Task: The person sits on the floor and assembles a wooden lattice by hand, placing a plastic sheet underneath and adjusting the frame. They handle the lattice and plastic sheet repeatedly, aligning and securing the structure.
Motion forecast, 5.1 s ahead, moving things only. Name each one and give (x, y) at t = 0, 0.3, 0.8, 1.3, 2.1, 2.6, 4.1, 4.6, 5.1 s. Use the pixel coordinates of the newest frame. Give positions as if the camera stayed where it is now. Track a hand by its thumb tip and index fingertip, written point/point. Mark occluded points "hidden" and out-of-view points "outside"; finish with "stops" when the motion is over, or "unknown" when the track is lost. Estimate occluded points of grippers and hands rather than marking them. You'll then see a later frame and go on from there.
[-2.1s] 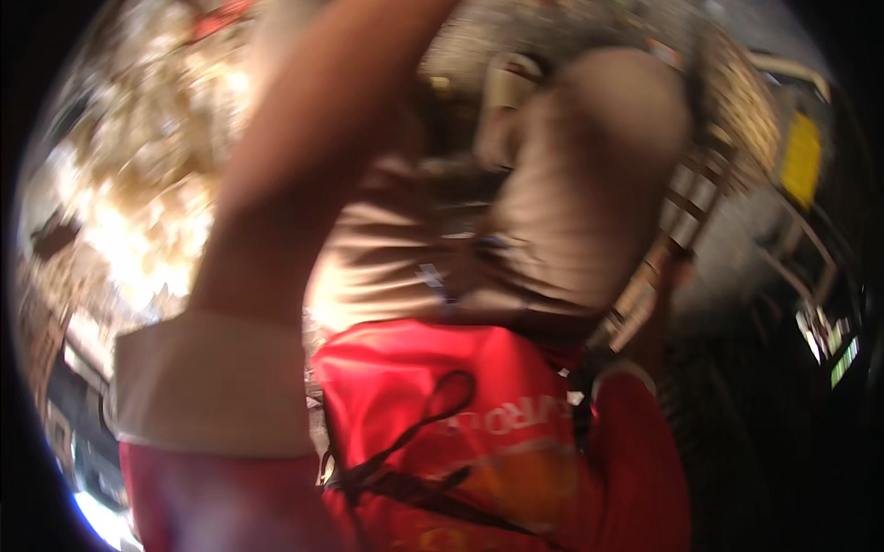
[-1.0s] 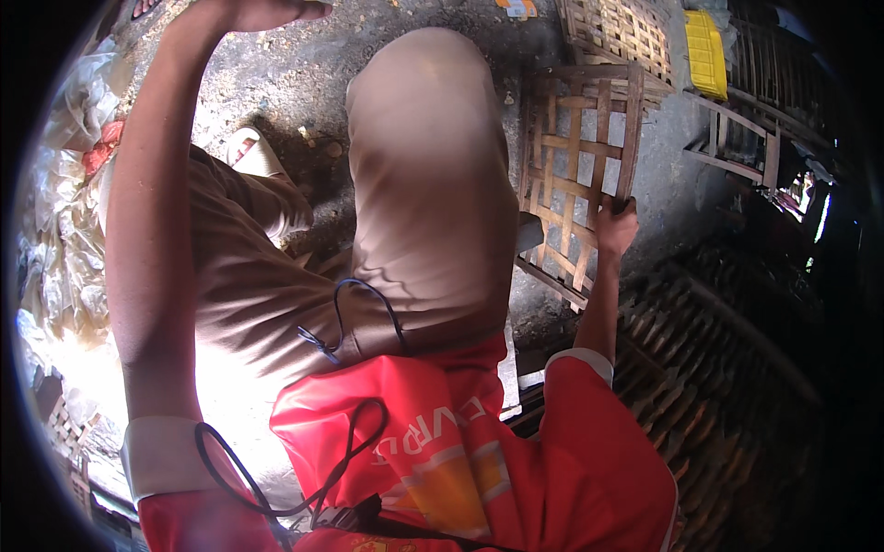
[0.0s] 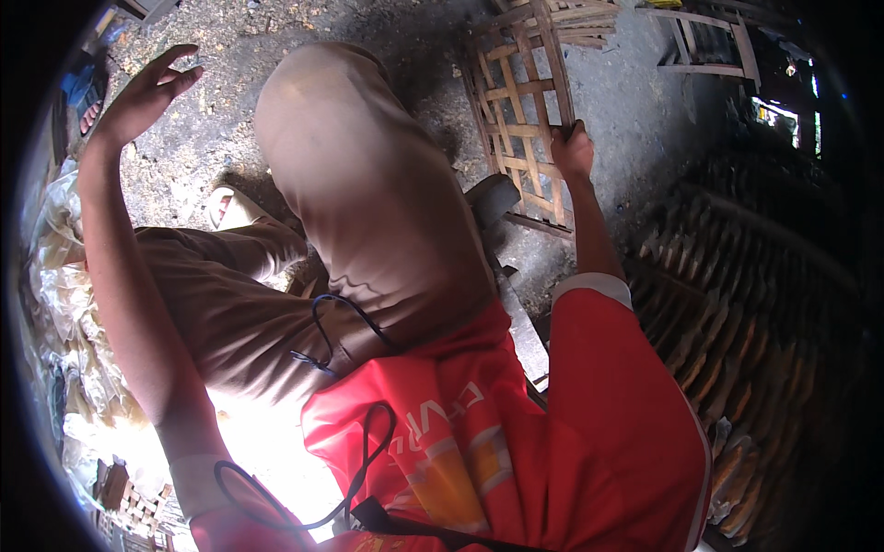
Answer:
woven wooden lattice panel: (521, 121) (547, 117) (531, 123) (525, 124) (551, 138) (541, 133) (549, 159) (567, 161) (568, 145)
left hand: (199, 69)/(197, 46) (201, 70)/(199, 47) (205, 70)/(205, 48) (214, 69)/(210, 45) (208, 70)/(205, 45) (209, 70)/(207, 44) (212, 65)/(210, 40) stops
right hand: (556, 131)/(569, 130) (582, 132)/(595, 133) (566, 136)/(580, 134) (555, 141)/(569, 141) (581, 149)/(595, 147) (567, 148)/(579, 146) (577, 178)/(587, 176) (597, 175)/(610, 172) (601, 169)/(614, 166)

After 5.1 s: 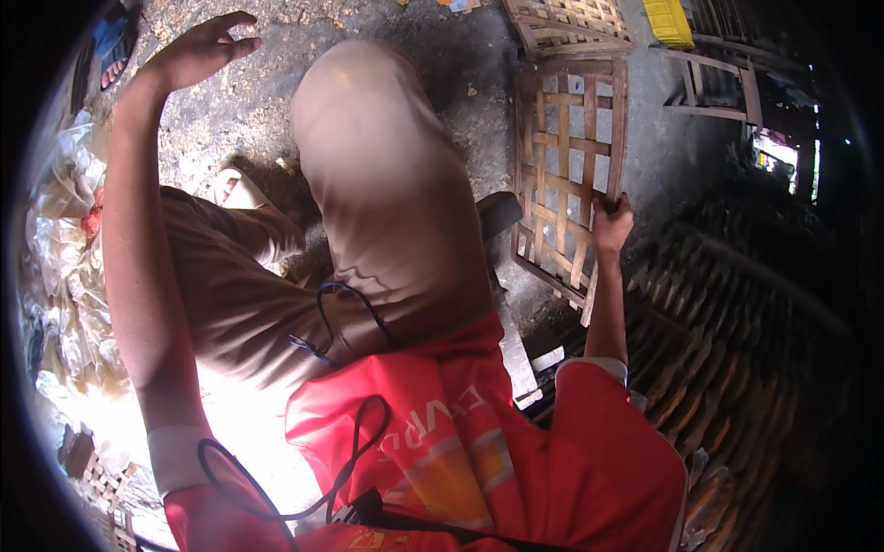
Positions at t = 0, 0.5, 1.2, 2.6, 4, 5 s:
woven wooden lattice panel: (568, 172) (555, 40) outside outside (261, 33) (261, 35)
left hand: (257, 42)/(253, 19) outside outside unknown
right hand: (597, 198)/(610, 197) (654, 127)/(648, 142) (661, 90)/(653, 109) outside outside/(383, 2) (398, 3)/(391, 8)

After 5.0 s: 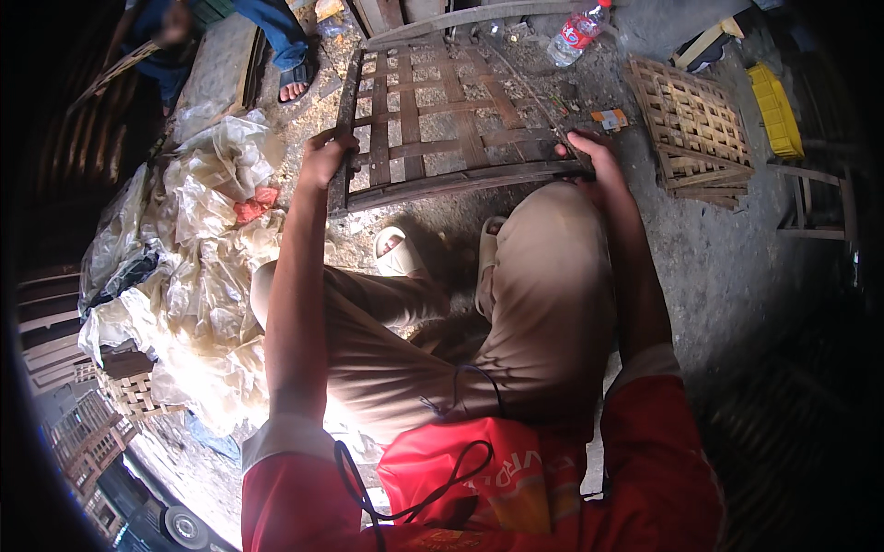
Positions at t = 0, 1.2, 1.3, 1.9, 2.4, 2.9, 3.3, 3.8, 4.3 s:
woven wooden lattice panel: (449, 121) (415, 125) (416, 123) (402, 135) (434, 125) (426, 138) stops
left hand: (352, 137)/(355, 137) (335, 140)/(335, 145) (338, 147)/(338, 146) (357, 188)/(352, 172) (369, 191)/(346, 172) (385, 189)/(379, 169) (398, 184)/(397, 158) (424, 193)/(429, 174) (350, 144)/(346, 123)
right hand: (572, 136)/(565, 138) (537, 136)/(531, 156) (533, 143)/(531, 160) (502, 169)/(503, 168) (517, 190)/(501, 192) (524, 149)/(529, 160) (434, 81)/(451, 66) (393, 78)/(402, 77) (444, 60)/(458, 67)

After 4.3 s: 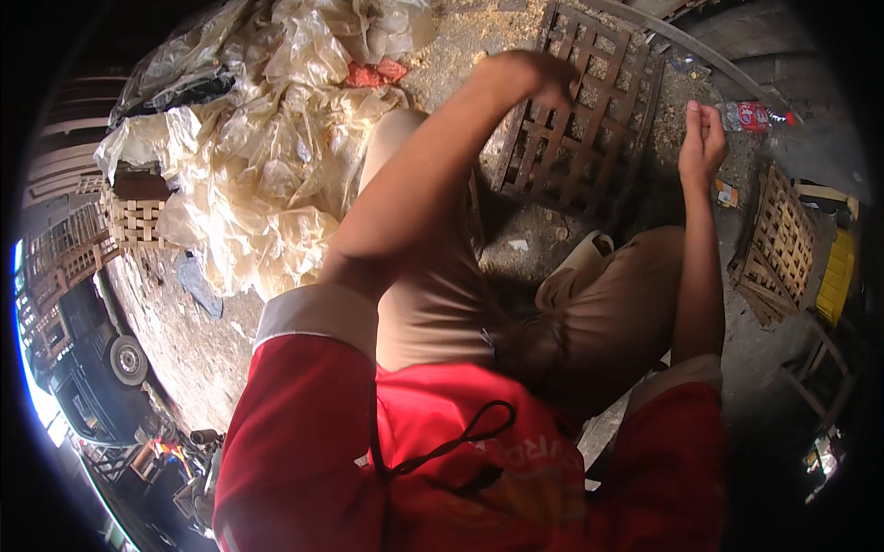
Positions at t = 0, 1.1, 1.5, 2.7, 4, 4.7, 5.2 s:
translucent plastic sheet: hidden (290, 142) (240, 240) (211, 322) (261, 340) (210, 264) (219, 277)
left hand: (572, 99)/(568, 71) (236, 132)/(238, 128) (149, 319)/(151, 317) (112, 391)/(109, 386) (198, 364)/(198, 359) (113, 307)/(112, 295) (130, 324)/(116, 291)
right hand: (692, 102)/(692, 111) (689, 146)/(696, 144) (685, 140)/(694, 137) (673, 148)/(681, 143) (673, 150)/(676, 145) (673, 157)/(677, 151) (576, 115)/(591, 70)

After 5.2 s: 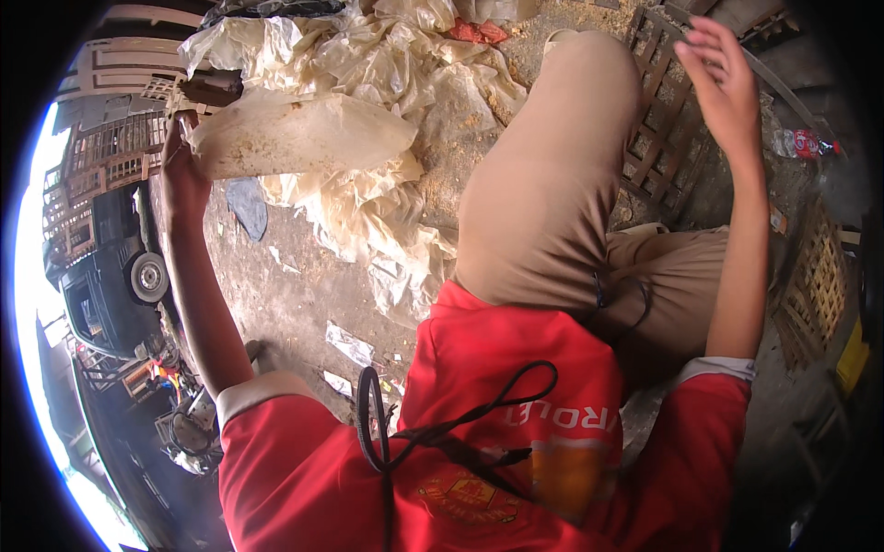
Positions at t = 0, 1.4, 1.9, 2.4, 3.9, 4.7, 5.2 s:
translucent plastic sheet: (301, 135) (335, 168) (331, 167) (328, 150) (328, 201) (396, 181) (361, 190)
left hand: (188, 144)/(187, 113) (232, 127)/(226, 117) (225, 138)/(226, 128) (207, 162)/(207, 153) (188, 179)/(202, 169) (364, 176)/(356, 147) (315, 164)/(314, 162)
right hand: (677, 52)/(687, 29) (351, 163)/(347, 150) (353, 165)/(370, 143) (398, 217)/(405, 197) (420, 135)/(409, 132) (373, 163)/(370, 151) (414, 151)/(402, 142)

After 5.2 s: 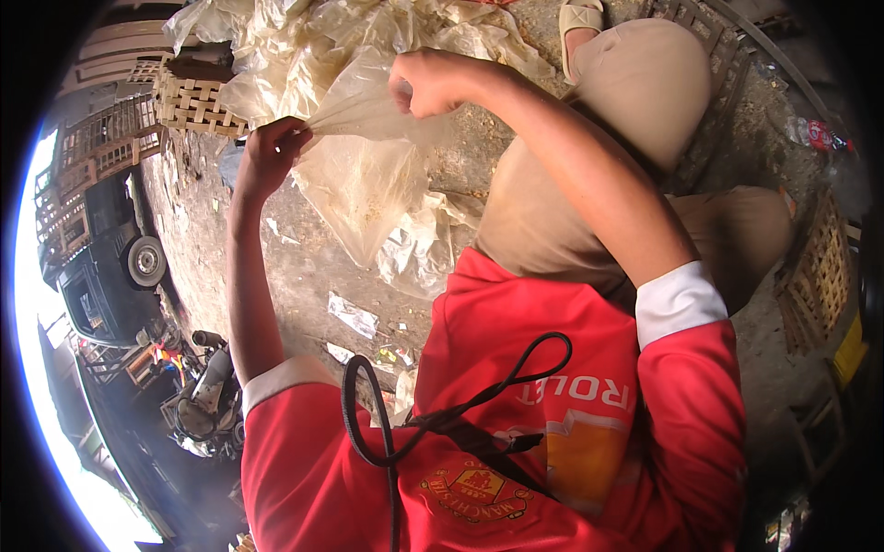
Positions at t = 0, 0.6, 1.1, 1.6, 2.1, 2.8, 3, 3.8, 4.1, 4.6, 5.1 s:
translucent plastic sheet: (362, 159) (327, 152) (290, 125) (272, 102) hidden (690, 86) (692, 85) (673, 90) (682, 76) (731, 103) (731, 103)
left hand: (309, 134)/(308, 131) (243, 134)/(251, 129) (184, 127)/(214, 101) (121, 99)/(139, 87) unknown
right hand: (420, 113)/(406, 105) (403, 109)/(397, 87) (378, 77)/(354, 28) outside unknown

